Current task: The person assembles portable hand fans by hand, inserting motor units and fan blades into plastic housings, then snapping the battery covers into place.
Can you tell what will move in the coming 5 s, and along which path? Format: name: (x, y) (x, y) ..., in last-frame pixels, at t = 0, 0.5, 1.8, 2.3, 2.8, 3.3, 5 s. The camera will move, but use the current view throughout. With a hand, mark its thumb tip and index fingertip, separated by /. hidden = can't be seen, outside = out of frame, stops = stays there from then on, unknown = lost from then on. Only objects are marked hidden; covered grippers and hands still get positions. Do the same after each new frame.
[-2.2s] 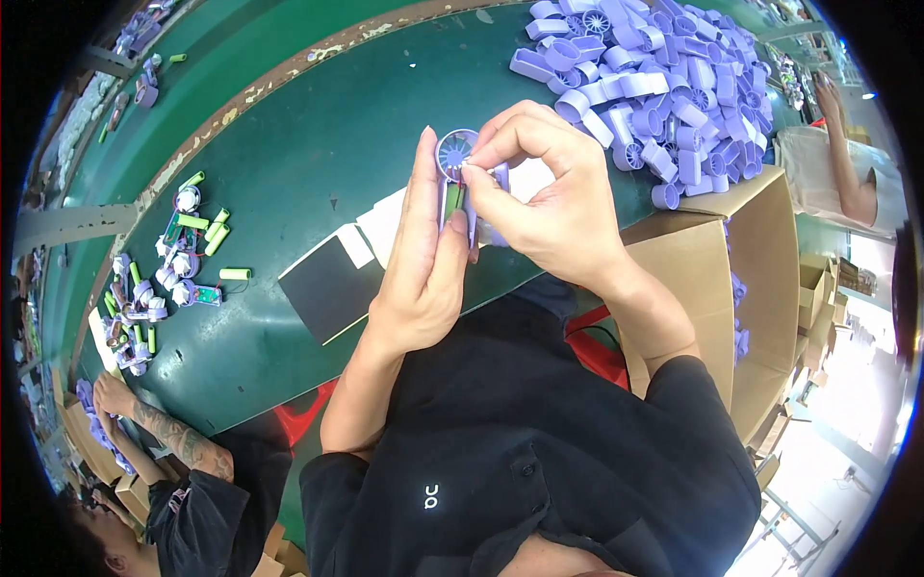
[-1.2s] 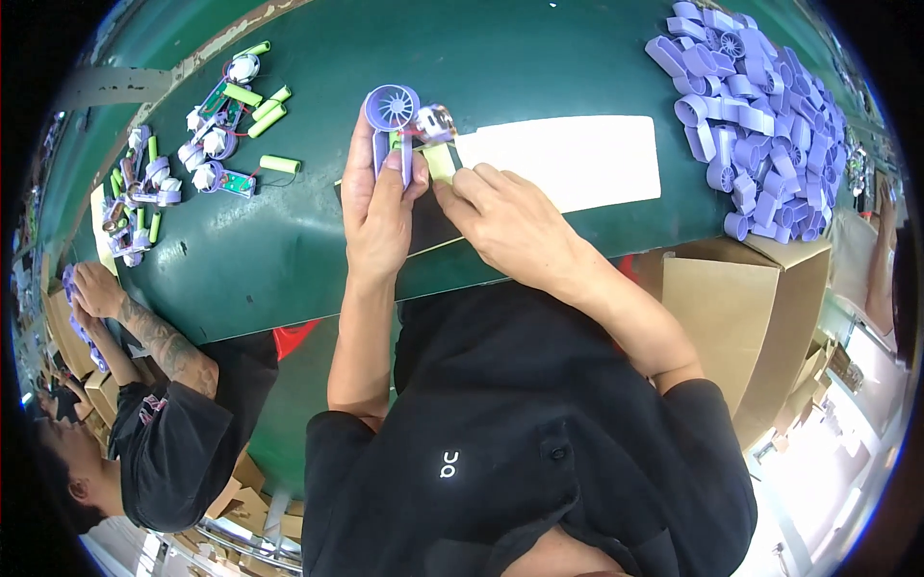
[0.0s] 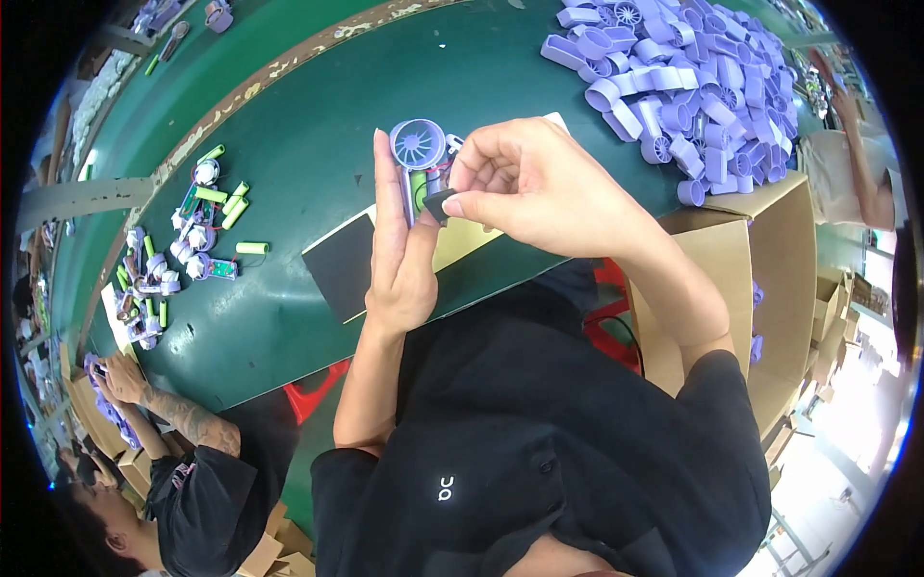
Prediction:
purple fan housing: (417, 167) (431, 160) (412, 157) (413, 159) (425, 174) (440, 173) (438, 154)
fan motor unit with cover and battery: (453, 149) hidden hidden (445, 150) (470, 166) (481, 162) (472, 162)
black foam pad: (439, 205) (443, 192) hidden (416, 187) (426, 193) (439, 199) (447, 192)
left hand: (425, 212)/(380, 134) (443, 216)/(398, 135) (425, 188)/(387, 133) (419, 207)/(380, 135) (431, 196)/(414, 141) (430, 208)/(426, 141) (415, 155)/(444, 131)
right hand: (454, 203)/(465, 196) (459, 189)/(469, 192) (429, 177)/(429, 169) (489, 172)/(511, 75) (442, 198)/(440, 143) (497, 134)/(467, 146) (493, 175)/(474, 120)

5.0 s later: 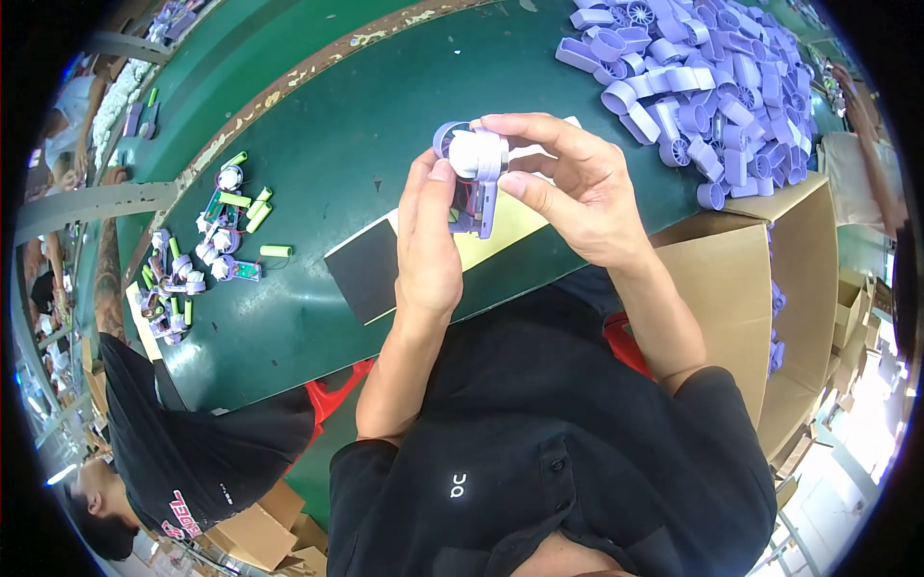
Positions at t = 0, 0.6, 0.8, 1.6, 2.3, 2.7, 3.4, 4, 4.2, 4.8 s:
purple fan housing: (453, 162) (447, 162) (452, 164) (456, 161) (457, 160) (508, 189) (512, 183) (517, 188) (512, 189) (447, 174)
fan motor unit with cover and battery: (484, 170) (488, 162) (492, 158) (498, 155) (490, 153) (535, 212) (527, 209) (530, 213) (523, 216) (413, 160)
left hand: (430, 163)/(458, 139) (458, 171)/(465, 135) (466, 177)/(462, 131) (472, 186)/(432, 122) (474, 186)/(448, 121) (512, 216)/(498, 157) (520, 231)/(494, 166) (523, 224)/(500, 170) (524, 222)/(501, 172) (385, 214)/(483, 179)
right hand: (505, 183)/(484, 130) (506, 170)/(494, 112) (508, 163)/(498, 111) (514, 160)/(508, 108) (508, 162)/(496, 114) (523, 117)/(501, 133) (523, 109)/(524, 135) (520, 100)/(530, 131) (497, 110)/(526, 135) (555, 87)/(508, 134)

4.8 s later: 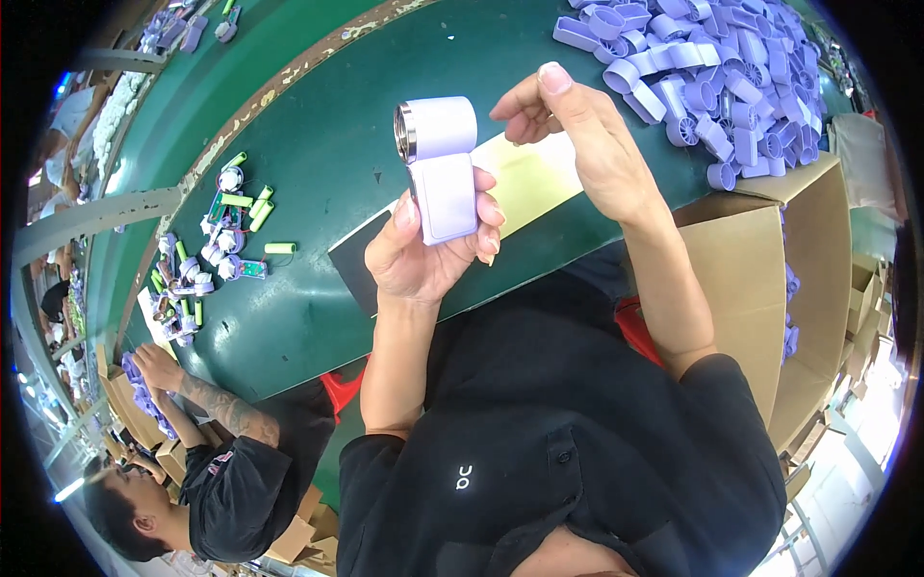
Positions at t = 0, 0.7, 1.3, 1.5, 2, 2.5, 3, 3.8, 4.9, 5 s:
purple fan housing: (443, 163) (472, 156) (326, 22) outside hidden hidden hidden hidden hidden hidden
fan motor unit with cover and battery: (407, 151) (502, 153) (347, 9) outside hidden hidden hidden hidden hidden hidden
purple fan housing: (634, 89) (634, 89) (634, 89) (634, 89) (634, 89) (634, 89) (634, 89) (634, 89) (450, 150) (449, 151)
fan motor unit with cover and battery: (243, 267) (243, 267) (243, 267) (243, 267) (243, 267) (243, 267) (279, 256) (621, 127) (629, 96) (621, 91)
left hand: (381, 208)/(481, 166) (496, 193)/(467, 163) (344, 28)/(319, 35) outside (223, 15)/(211, 13) (254, 255)/(243, 258) (281, 267)/(272, 254) (552, 74)/(559, 51) (422, 125)/(461, 123) (418, 125)/(461, 125)
right hand: (550, 68)/(507, 119) (550, 73)/(505, 119) (446, 237)/(446, 215) (442, 256)/(441, 236) (431, 259)/(416, 232) (414, 250)/(399, 230) (314, 254)/(298, 238) (603, 141)/(623, 86) (651, 123)/(675, 54) (647, 118)/(671, 36)

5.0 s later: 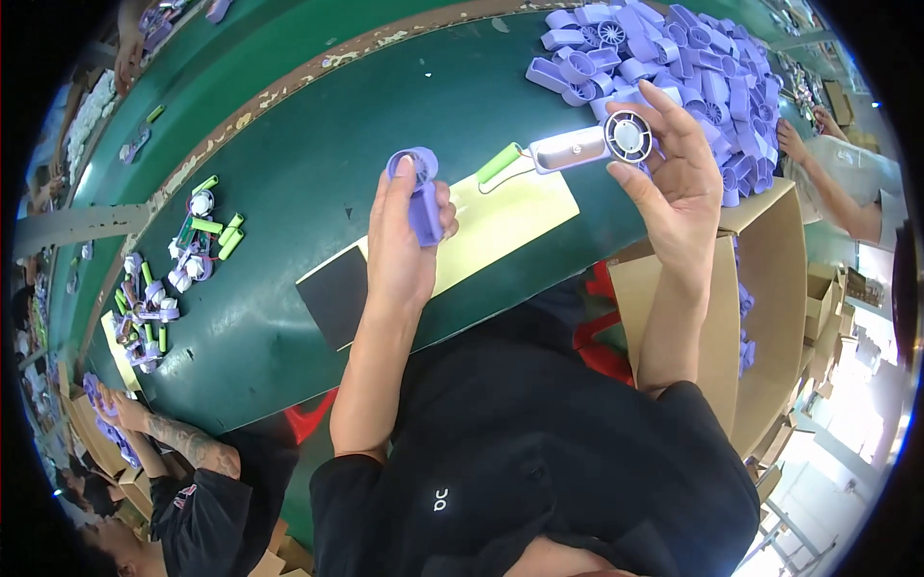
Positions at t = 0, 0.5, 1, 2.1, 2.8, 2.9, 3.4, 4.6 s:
purple fan housing: (419, 190) (462, 190) (462, 193) (450, 191) (456, 199) (458, 203) (471, 216) (334, 228)
fan motor unit with cover and battery: (592, 144) (556, 172) (540, 146) (521, 151) (501, 200) (501, 210) (514, 225) (355, 205)
left hand: (391, 163)/(431, 165) (412, 168)/(449, 142) (461, 204)/(445, 146) (458, 218)/(416, 141) (460, 234)/(430, 148) (462, 241)/(428, 151) (464, 256)/(446, 166) (349, 248)/(301, 200)
right hand: (611, 164)/(640, 87) (583, 182)/(584, 94) (570, 157)/(567, 75) (552, 162)/(549, 83) (519, 222)/(516, 146) (509, 233)/(498, 183) (503, 238)/(503, 223) (415, 311)/(395, 289)

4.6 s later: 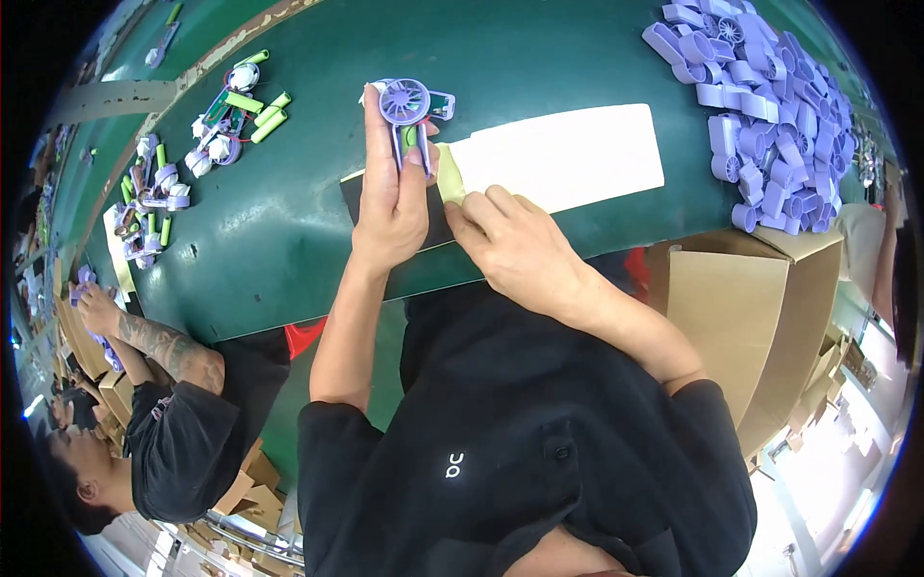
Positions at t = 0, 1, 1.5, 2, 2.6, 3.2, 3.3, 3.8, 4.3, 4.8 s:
purple fan housing: (407, 124) (470, 127) (496, 122) (506, 120) (502, 121) (488, 109) (490, 106) (478, 102) (515, 111) (500, 118)
fan motor unit with cover and battery: (439, 105) hidden hidden hidden hidden hidden hidden (506, 112) (543, 132) (538, 133)
black foam pad: hidden (484, 168) (503, 158) (546, 149) (518, 154) hidden hidden hidden (515, 143) (509, 142)
left hand: (416, 152)/(370, 88) (469, 172)/(430, 76) (493, 180)/(457, 75) (501, 177)/(464, 70) (507, 175)/(461, 69) (502, 159)/(453, 70) (497, 152)/(454, 65) (494, 144)/(438, 63) (518, 160)/(468, 62) (511, 140)/(485, 59)
right hand: (472, 240)/(456, 210) (509, 163)/(516, 160) (535, 156)/(533, 157) (574, 145)/(570, 149) (534, 139)/(537, 143) (507, 140)/(506, 136) (506, 137)/(505, 131) (528, 159)/(509, 126) (576, 186)/(560, 130) (547, 190)/(515, 127)

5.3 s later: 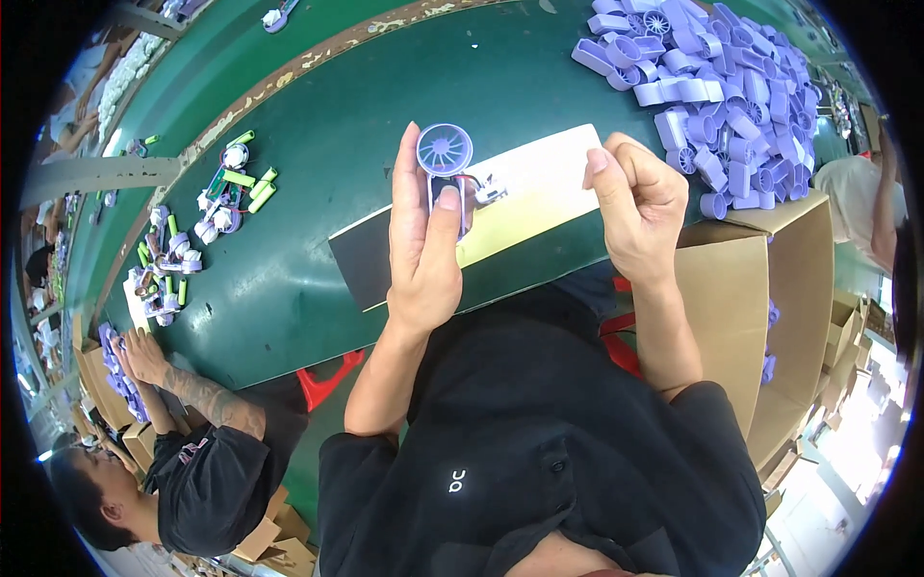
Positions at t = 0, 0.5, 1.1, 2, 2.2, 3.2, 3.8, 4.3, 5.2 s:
purple fan housing: (445, 175) (448, 178) (457, 170) (467, 171) (467, 173) (484, 174) (517, 201) (424, 127) outside
fan motor unit with cover and battery: (488, 190) (497, 190) (508, 174) (506, 166) (508, 165) (526, 169) (533, 221) (423, 112) outside
left hand: (449, 193)/(416, 129) (448, 198)/(429, 133) (450, 177)/(425, 127) (486, 205)/(443, 129) (489, 205)/(442, 127) (498, 220)/(498, 181) (528, 234)/(508, 186) (420, 141)/(428, 127) outside/(320, 7)
right hand: (581, 157)/(616, 197) (513, 164)/(481, 207) (511, 194)/(517, 147) (502, 172)/(511, 154) (503, 173)/(510, 155) (505, 168)/(507, 140) (522, 111)/(541, 151) (477, 331)/(488, 314) (473, 221)/(469, 224)

